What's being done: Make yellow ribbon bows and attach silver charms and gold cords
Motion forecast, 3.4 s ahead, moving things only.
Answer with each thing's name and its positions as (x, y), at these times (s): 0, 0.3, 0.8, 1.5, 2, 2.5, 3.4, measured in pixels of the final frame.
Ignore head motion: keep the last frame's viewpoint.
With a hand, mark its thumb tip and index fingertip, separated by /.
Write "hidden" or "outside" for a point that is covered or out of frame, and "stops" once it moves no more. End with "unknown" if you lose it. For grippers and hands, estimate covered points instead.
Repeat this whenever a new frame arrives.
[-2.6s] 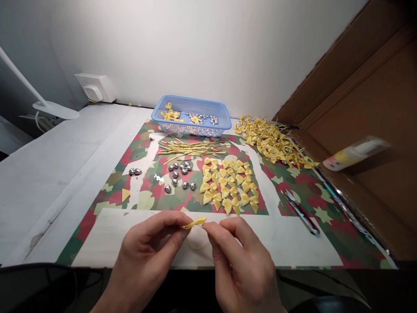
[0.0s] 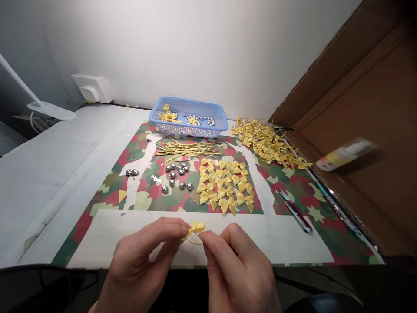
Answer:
yellow ribbon bow: (196, 229) (196, 228) (194, 232) (195, 234) (196, 236) (196, 237) (197, 240)
left hand: (174, 236)/(187, 234) (174, 238)/(187, 236) (175, 238)/(188, 232) (173, 245)/(188, 242) (174, 249)/(187, 243) (182, 250)/(191, 249) (180, 251)/(188, 250)
right hand: (216, 244)/(200, 243) (216, 243)/(198, 240) (209, 240)/(195, 242) (212, 242)/(194, 239) (204, 243)/(193, 247) unknown

